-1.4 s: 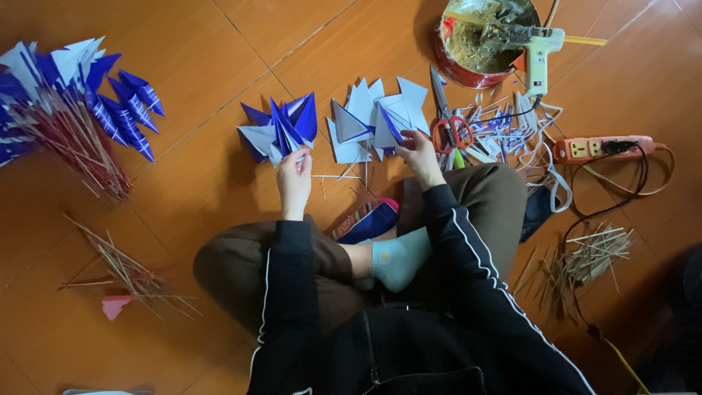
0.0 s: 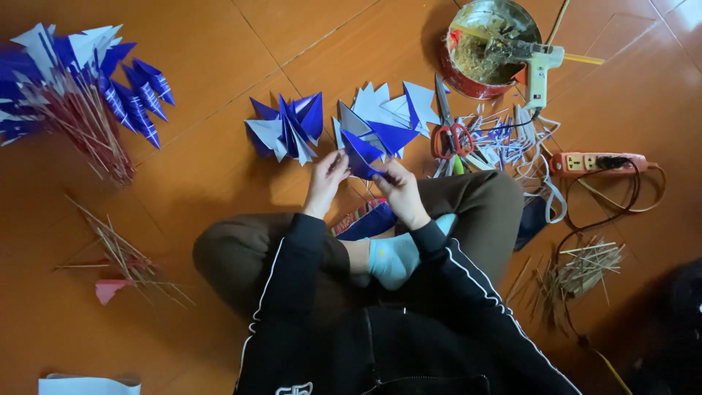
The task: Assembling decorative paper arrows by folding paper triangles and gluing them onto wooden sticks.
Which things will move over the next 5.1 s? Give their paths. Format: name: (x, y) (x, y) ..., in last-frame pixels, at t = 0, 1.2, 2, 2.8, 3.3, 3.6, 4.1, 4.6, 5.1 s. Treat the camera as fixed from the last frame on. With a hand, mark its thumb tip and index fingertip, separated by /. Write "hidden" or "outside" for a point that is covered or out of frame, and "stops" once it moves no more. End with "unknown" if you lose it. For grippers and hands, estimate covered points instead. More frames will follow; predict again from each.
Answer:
blue and white paper triangle: (361, 156) (364, 170) (363, 170) (363, 170) (350, 169) (357, 169) (360, 171) (357, 169) (347, 164)
blue and white paper triangle: (361, 160) (362, 174) (362, 183) (359, 182) (350, 180) (355, 182) (357, 184) (355, 183) (346, 176)
left hand: (346, 157)/(346, 152) (357, 167)/(357, 163) (359, 167)/(360, 163) (357, 167)/(359, 168) (345, 159)/(346, 160) (347, 157)/(348, 154) (348, 159)/(350, 154) (348, 159)/(349, 155) (332, 152)/(334, 147)
right hand: (373, 179)/(369, 172) (352, 191)/(368, 192) (362, 175)/(360, 182) (352, 190)/(359, 190) (350, 192)/(361, 183) (352, 249)/(368, 238) (374, 241)/(388, 236) (439, 247)/(446, 246) (358, 251)/(369, 253)

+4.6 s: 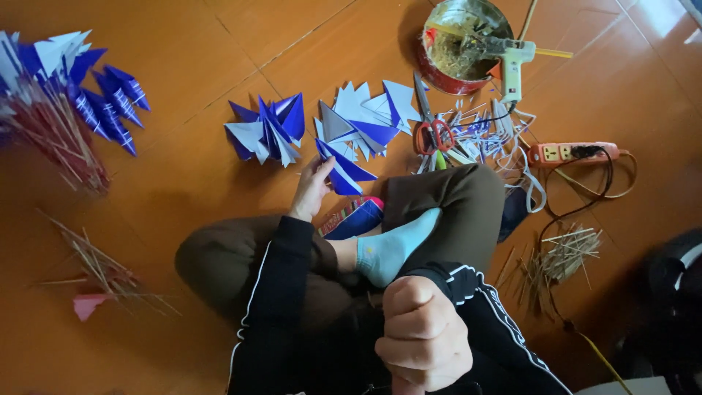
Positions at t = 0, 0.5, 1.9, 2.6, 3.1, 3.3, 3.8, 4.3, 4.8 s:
blue and white paper triangle: (344, 167) (335, 162) (340, 169) (341, 168) (340, 168) (340, 167) (398, 143) (344, 158) (347, 160)
blue and white paper triangle: (342, 181) (332, 175) (340, 180) (340, 182) (341, 185) (338, 185) (337, 197) (347, 197) (347, 197)
left hand: (335, 158)/(336, 154) (319, 150)/(320, 145) (340, 164)/(338, 161) (340, 165)/(339, 167) (338, 161)/(336, 157) (337, 167)/(335, 162) (341, 188)/(331, 171) (343, 165)/(341, 164) (347, 169)/(346, 172)
right hand: (427, 241)/(434, 240) (348, 247)/(358, 249) (342, 187)/(343, 184) (341, 185)/(342, 187) (339, 183)/(348, 185) (337, 183)/(349, 167) (391, 153)/(396, 146) (347, 180)/(351, 172) (374, 157)/(377, 161)

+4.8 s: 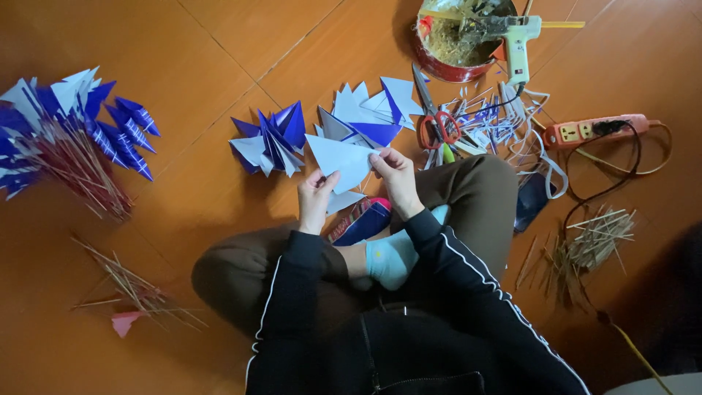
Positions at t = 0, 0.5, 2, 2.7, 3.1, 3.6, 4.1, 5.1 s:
blue and white paper triangle: (341, 161) (348, 197) (349, 203) (352, 202) (351, 203) (371, 181) (352, 171) (353, 211)
left hand: (342, 171)/(342, 174) (327, 191)/(337, 187) (348, 184)/(349, 184) (354, 181)/(354, 180) (353, 182)/(353, 178) (355, 182)/(358, 180) (345, 167)/(343, 160) (366, 194)/(371, 195)
right hand: (369, 155)/(371, 159) (379, 170)/(375, 172) (377, 170)/(359, 169) (356, 169)/(359, 173) (375, 153)/(369, 160) (382, 149)/(389, 161) (372, 162)/(374, 159) (372, 186)/(363, 187)

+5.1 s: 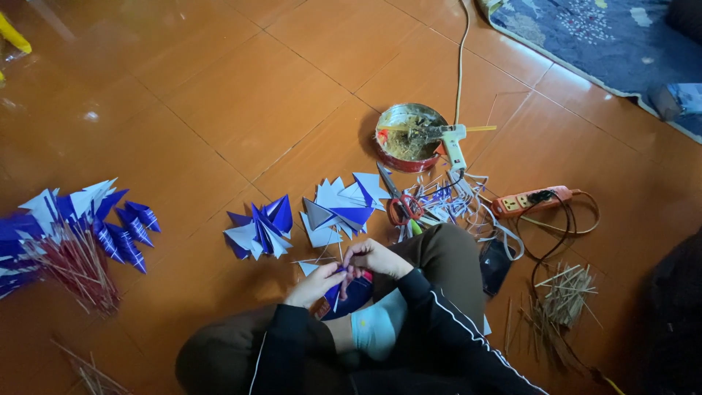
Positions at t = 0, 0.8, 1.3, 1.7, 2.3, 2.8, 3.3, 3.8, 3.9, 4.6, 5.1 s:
blue and white paper triangle: (336, 287) (339, 271) (342, 269) (339, 263) (343, 276) (357, 241) (345, 264) (321, 245) (320, 245) (319, 254) (327, 244)
left hand: (346, 270)/(351, 271) (342, 253)/(350, 263) (345, 254)/(348, 270) (342, 257)/(344, 272) (339, 257)/(338, 257) (339, 269)/(342, 273) (345, 262)/(343, 262) (318, 246)/(319, 246) (317, 245)/(317, 243) (316, 243)/(310, 243) (322, 251)/(322, 244)
right hand: (350, 262)/(342, 264) (341, 237)/(343, 242) (343, 235)/(346, 241) (363, 225)/(365, 224) (336, 248)/(342, 251) (368, 218)/(370, 222) (359, 225)/(357, 224) (332, 258)/(336, 256) (331, 256)/(335, 256) (331, 255)/(326, 252) (331, 251)/(331, 236)

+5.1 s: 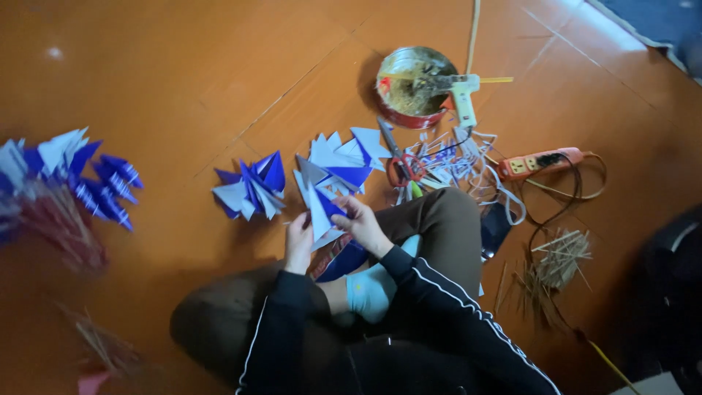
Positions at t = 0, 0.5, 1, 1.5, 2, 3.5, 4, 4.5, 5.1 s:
blue and white paper triangle: (326, 211) (327, 212) (241, 196) stops
blue and white paper triangle: (327, 237) (327, 237) (301, 241) (307, 251) (298, 235) (312, 220) (314, 232) (318, 234) (333, 219)
left hand: (320, 217)/(321, 210) (322, 226)/(319, 211) (239, 203)/(228, 201) (283, 210)/(282, 207) (306, 209)/(307, 209) (306, 214)/(302, 212) (315, 211)/(312, 210) (322, 216)/(320, 213) (321, 221)/(324, 221)
right hand: (329, 218)/(330, 202) (348, 210)/(345, 197) (317, 241)/(318, 233) (327, 245)/(328, 234) (316, 213)/(311, 213) (318, 220)/(314, 211) (311, 211)/(316, 206) (317, 201)/(317, 209) (337, 190)/(345, 199)

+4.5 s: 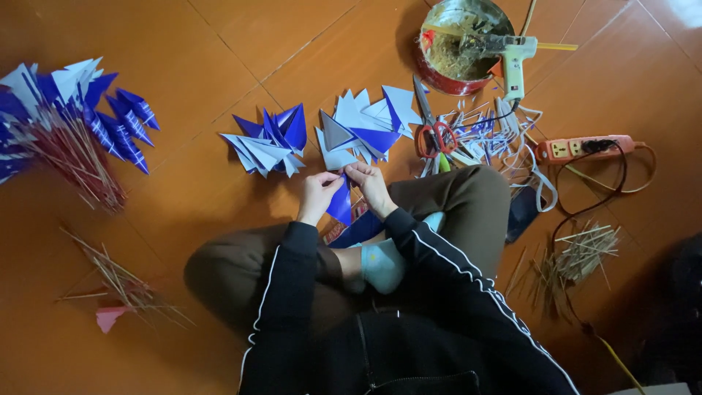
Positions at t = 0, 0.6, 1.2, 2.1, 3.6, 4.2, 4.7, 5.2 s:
blue and white paper triangle: (340, 203) (357, 187) (341, 194) (350, 209) (351, 211) (362, 214) (363, 207) (335, 177)
left hand: (344, 182)/(342, 179) (342, 188)/(345, 187) (340, 194)/(341, 186) (356, 205)/(365, 202) (356, 193)/(358, 211) (364, 195)/(363, 192) (365, 194)/(363, 193) (331, 179)/(323, 174)
right hand: (341, 167)/(340, 175) (363, 156)/(371, 168) (362, 183)/(366, 184) (366, 187)/(358, 171) (355, 184)/(357, 189) (364, 180)/(367, 184) (369, 174)/(374, 180) (352, 177)/(353, 177)

